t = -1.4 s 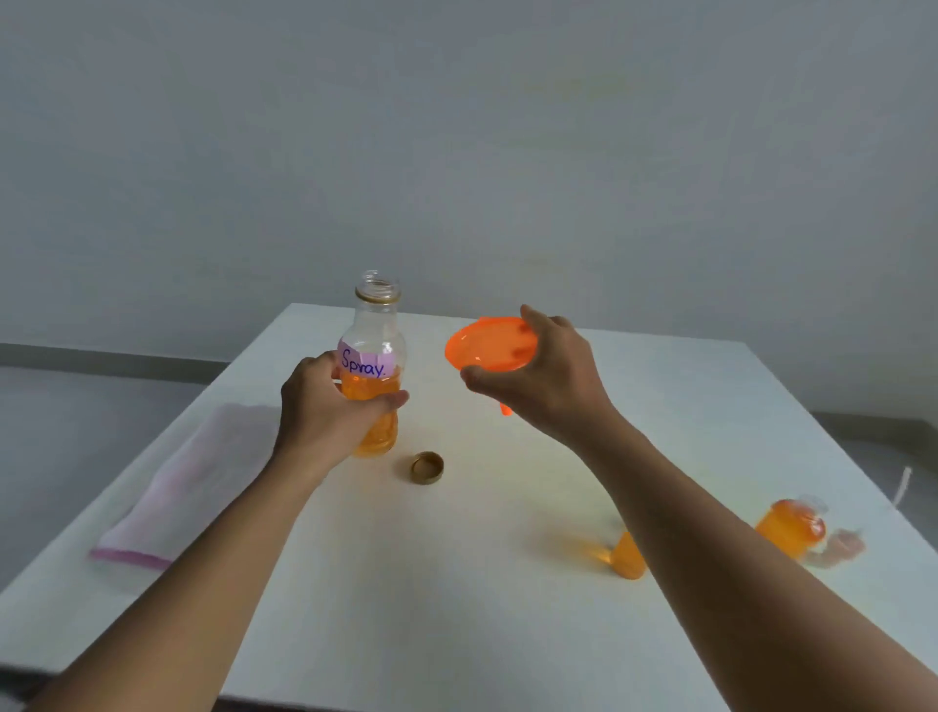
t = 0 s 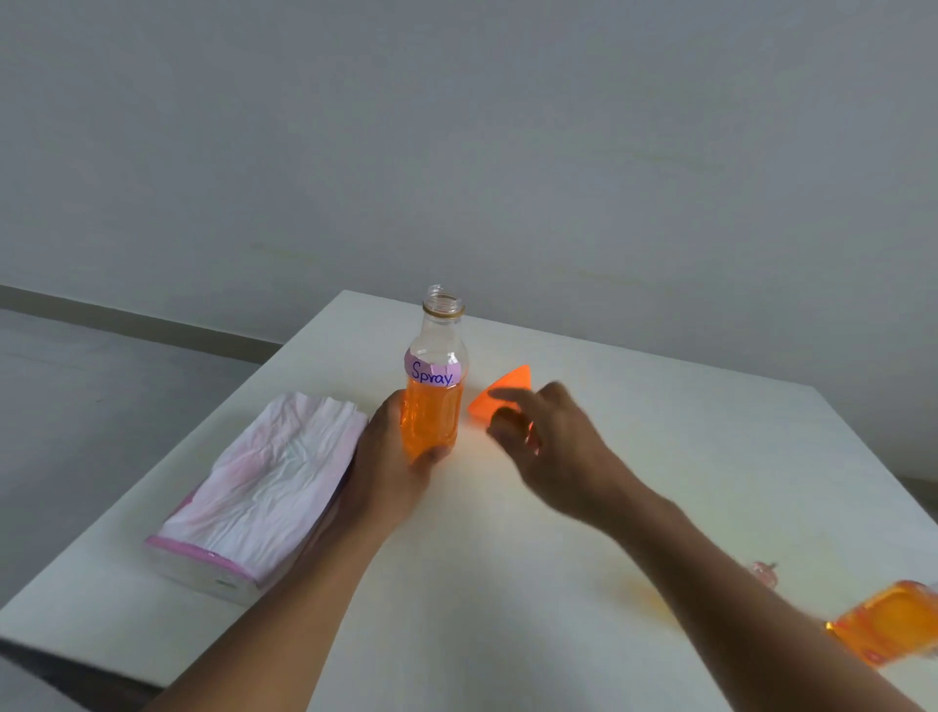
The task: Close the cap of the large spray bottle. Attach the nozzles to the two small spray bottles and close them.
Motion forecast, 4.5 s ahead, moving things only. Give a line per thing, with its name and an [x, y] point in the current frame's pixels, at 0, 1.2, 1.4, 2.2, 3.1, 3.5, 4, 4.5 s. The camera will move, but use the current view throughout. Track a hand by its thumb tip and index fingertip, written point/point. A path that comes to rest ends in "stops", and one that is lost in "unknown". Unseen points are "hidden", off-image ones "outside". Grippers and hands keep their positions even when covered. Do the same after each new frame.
small slim spray bottle: [731, 607] [731, 607] [731, 607] [731, 607] [731, 607] [731, 607] [672, 551] [625, 539]
pink spray nozzle with short tube: hidden hidden hidden hidden [771, 586] [771, 586] [784, 566] [816, 563]
left hand: [450, 443]/[418, 403] [452, 439]/[415, 403] [450, 440]/[414, 403] [452, 442]/[409, 399] [684, 636]/[667, 546] [765, 638]/[730, 563] [703, 587]/[682, 531] [645, 575]/[631, 517]
right hand: [497, 420]/[492, 394] [428, 305]/[465, 300] [414, 300]/[457, 303] [426, 264]/[473, 301] [927, 541]/[877, 510] [790, 606]/[797, 578] [762, 559]/[772, 557] [803, 580]/[791, 535]

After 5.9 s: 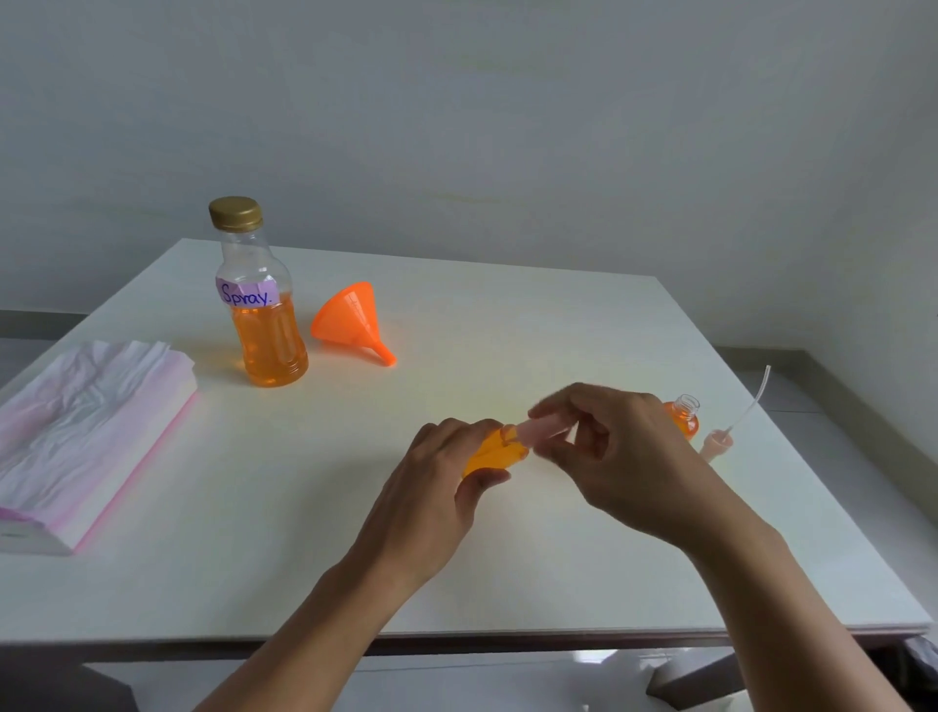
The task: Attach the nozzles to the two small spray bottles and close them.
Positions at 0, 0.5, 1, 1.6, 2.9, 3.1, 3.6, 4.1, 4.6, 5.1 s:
small slim spray bottle: [495, 451] [501, 461] [505, 472] [438, 436] stops
small wider spray bottle with flower print: [680, 420] [680, 420] [680, 420] [680, 420] [692, 458] [624, 483] [505, 483] [505, 484] [571, 527] [550, 517]
pink spray nozzle with short tube: [542, 429] [560, 437] [503, 419] [439, 399] stops
pale pink spray nozzle with long tube: [715, 443] [715, 443] [715, 443] [715, 443] [734, 409] [754, 388] [674, 412] [687, 403] [602, 470] [593, 464]
clear cap of wider spray bottle: hidden hidden hidden hidden hidden hidden [696, 409] [711, 399] [620, 456] [611, 452]
left hand: [504, 471]/[505, 421] [507, 482]/[513, 433] [512, 489]/[517, 445] [456, 444]/[443, 416] [685, 467]/[660, 431] [619, 498]/[592, 448] [520, 502]/[492, 448] [523, 500]/[495, 446] [574, 531]/[557, 472] [565, 522]/[546, 468]
right hand: [527, 445]/[549, 445] [528, 432]/[550, 454] [517, 430]/[559, 474] [570, 472]/[602, 496] [709, 401]/[718, 418] [734, 378]/[721, 395] [650, 423]/[650, 397] [662, 418]/[662, 390] [585, 477]/[580, 461] [574, 463]/[575, 451]

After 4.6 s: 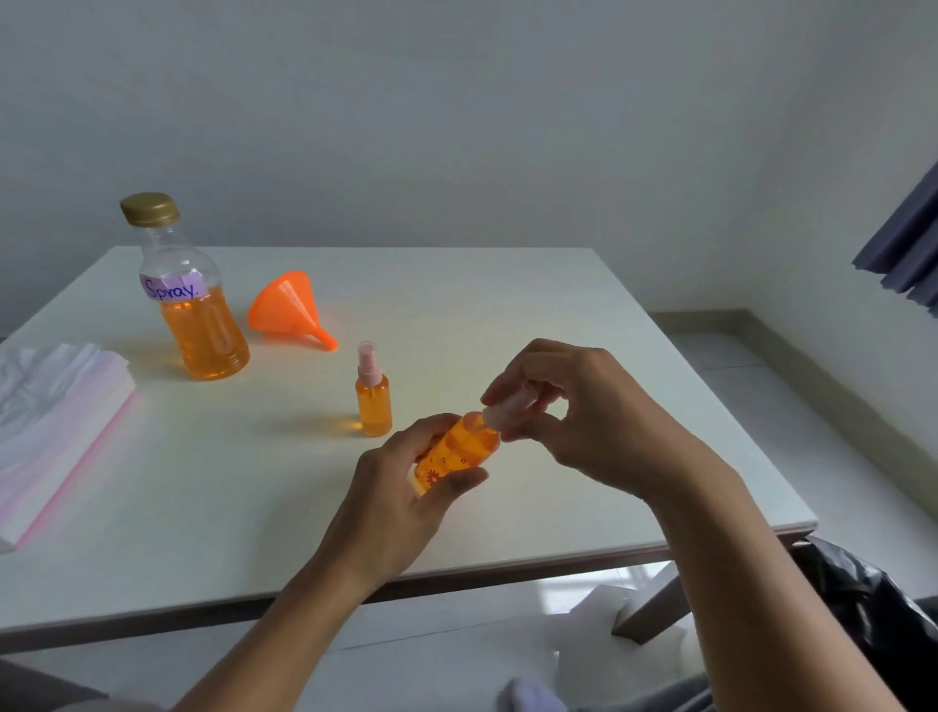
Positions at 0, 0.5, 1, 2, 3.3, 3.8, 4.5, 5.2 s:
small wider spray bottle with flower print: [456, 451] [447, 447] [447, 453] [448, 450] [486, 412] [527, 402] [519, 390] [492, 385]
pale pink spray nozzle with long tube: [506, 411] [496, 407] [504, 407] [504, 415] [507, 369] [565, 360] [521, 345] [498, 355]
clear cap of wider spray bottle: [523, 398] [515, 395] [517, 399] [524, 405] [516, 352] [574, 351] [597, 359] [596, 368]
left hand: [486, 468]/[472, 420] [479, 463]/[463, 419] [474, 470]/[456, 420] [478, 471]/[460, 418] [517, 419]/[498, 389] [554, 415]/[538, 371] [552, 399]/[524, 310] [514, 366]/[504, 332]
right hand: [494, 420]/[489, 407] [481, 408]/[486, 399] [467, 416]/[495, 419] [488, 444]/[490, 412] [564, 403]/[572, 412] [545, 358]/[555, 372] [582, 359]/[582, 360] [579, 373]/[583, 371]

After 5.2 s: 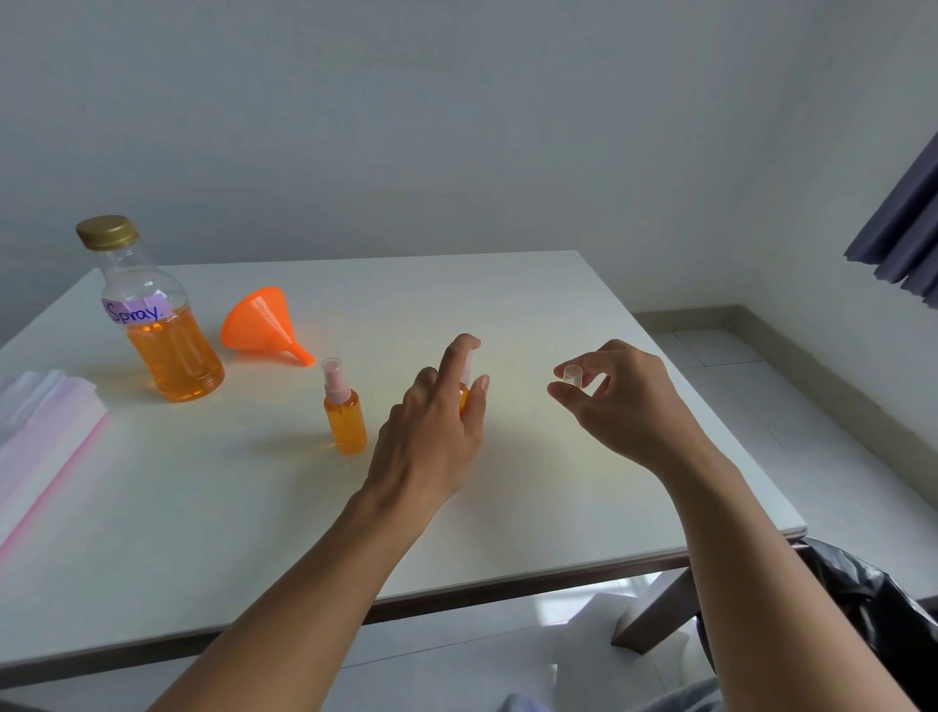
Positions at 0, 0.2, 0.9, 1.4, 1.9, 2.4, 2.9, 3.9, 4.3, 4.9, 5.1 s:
small slim spray bottle: [346, 421] [346, 421] [346, 421] [346, 421] [346, 421] [340, 419] [355, 447] [386, 435] [403, 424] [395, 431] [393, 439]
small wider spray bottle with flower print: [463, 398] [460, 401] [446, 416] [313, 420] [117, 417] [133, 410] [144, 420] stops
pink spray nozzle with short tube: [336, 383] [336, 383] [336, 383] [336, 383] [336, 383] [336, 376] [370, 408] [389, 400] [396, 400] [406, 401] [408, 407]
pale pink spray nozzle with long tube: [466, 367] [466, 378] [466, 387] [331, 377] [94, 371] [114, 371] stops
clear cap of wider spray bottle: [572, 376] [565, 380] [481, 371] [343, 356] [81, 354] [101, 354] stops
clear cap of slim spray bottle: [333, 367] [333, 367] [333, 367] [333, 367] [333, 367] [332, 368] [371, 395] [501, 374] [510, 372] [514, 367] [469, 370]
left hand: [483, 377]/[474, 343] [473, 378]/[464, 363] [489, 430]/[454, 387] [336, 410]/[321, 375] [134, 378]/[118, 393] [146, 380]/[79, 357] [382, 460]/[361, 400] [402, 421]/[408, 369] [418, 382]/[421, 355] [425, 403]/[411, 372] [419, 420]/[412, 416]
right hand: [554, 382]/[558, 379] [550, 386]/[551, 380] [476, 383]/[474, 352] [422, 364]/[409, 333] [310, 381]/[326, 365] [314, 382]/[320, 388] [346, 408]/[358, 412] [486, 382]/[481, 371] [493, 379]/[489, 362] [500, 376]/[495, 352] [466, 382]/[461, 353]

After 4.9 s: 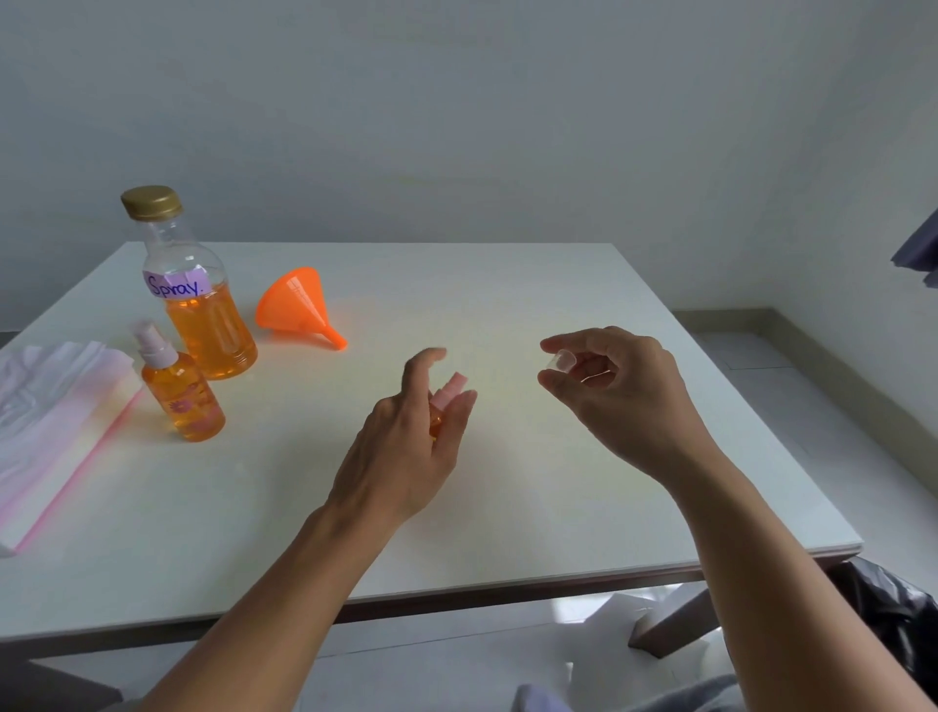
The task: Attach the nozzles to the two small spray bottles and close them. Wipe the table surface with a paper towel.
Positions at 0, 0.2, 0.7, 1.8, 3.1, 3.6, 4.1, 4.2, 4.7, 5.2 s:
small slim spray bottle: [434, 421] [431, 430] [424, 432] [158, 462] [166, 457] stops
pink spray nozzle with short tube: [448, 391] [450, 397] [447, 405] [129, 421] [137, 418] stops
clear cap of slim spray bottle: [563, 361] [517, 362] [464, 391] [115, 402] [123, 401] stops
white paper towel: [53, 414] [53, 414] [53, 414] [53, 414] [39, 420] [394, 509] [476, 464] [484, 456] [459, 458] [528, 375]
left hand: [471, 394]/[455, 361] [464, 411]/[454, 406] [476, 435]/[437, 427] [180, 438]/[157, 422] outside [318, 501]/[356, 462] [434, 456]/[438, 422] [446, 450]/[447, 429] [426, 389]/[459, 404] [397, 411]/[407, 382]
right hand: [549, 370]/[544, 344] [515, 374]/[510, 344] [469, 397]/[452, 370] [340, 514]/[327, 508] [328, 541]/[315, 518] [410, 476]/[347, 456] [506, 443]/[507, 389] [508, 418]/[508, 395] [426, 497]/[437, 432] [543, 375]/[518, 346]

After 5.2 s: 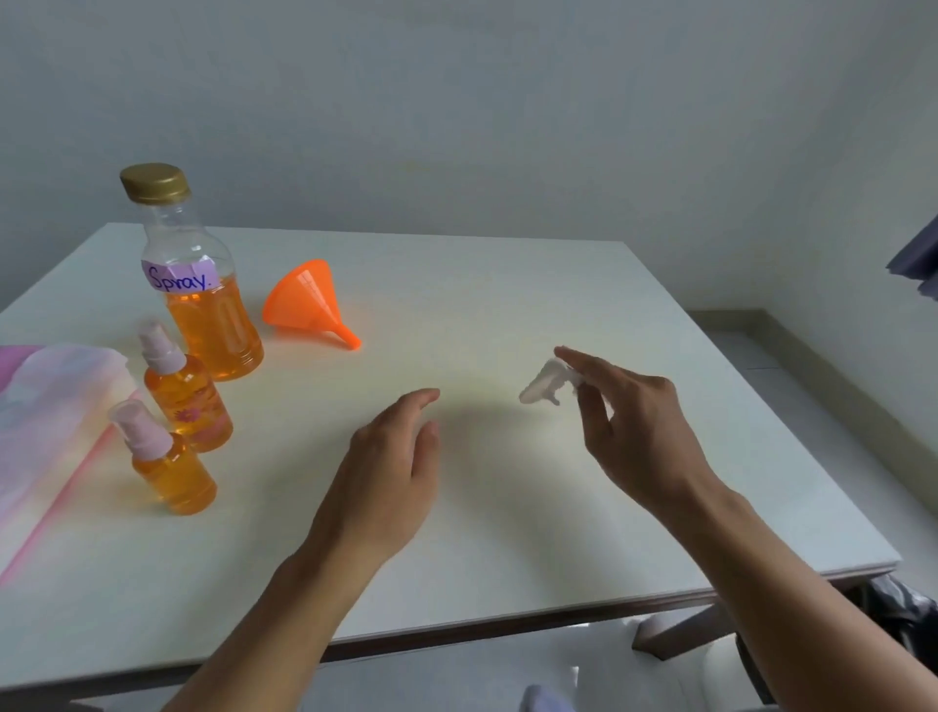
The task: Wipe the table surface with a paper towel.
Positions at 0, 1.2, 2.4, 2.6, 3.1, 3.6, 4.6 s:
white paper towel: [551, 380] [504, 399] [593, 382] [532, 356] [574, 362] hidden hidden
left hand: [431, 423]/[437, 390] [431, 466]/[404, 392] [397, 463]/[374, 399] [397, 462]/[375, 397] [401, 459]/[372, 399] [389, 459]/[372, 404] [382, 466]/[368, 408]
right hand: [586, 386]/[560, 354] [518, 406]/[502, 397] [631, 408]/[590, 383] [552, 373]/[545, 367] [604, 390]/[587, 358] [657, 436]/[616, 389] [541, 493]/[490, 417]

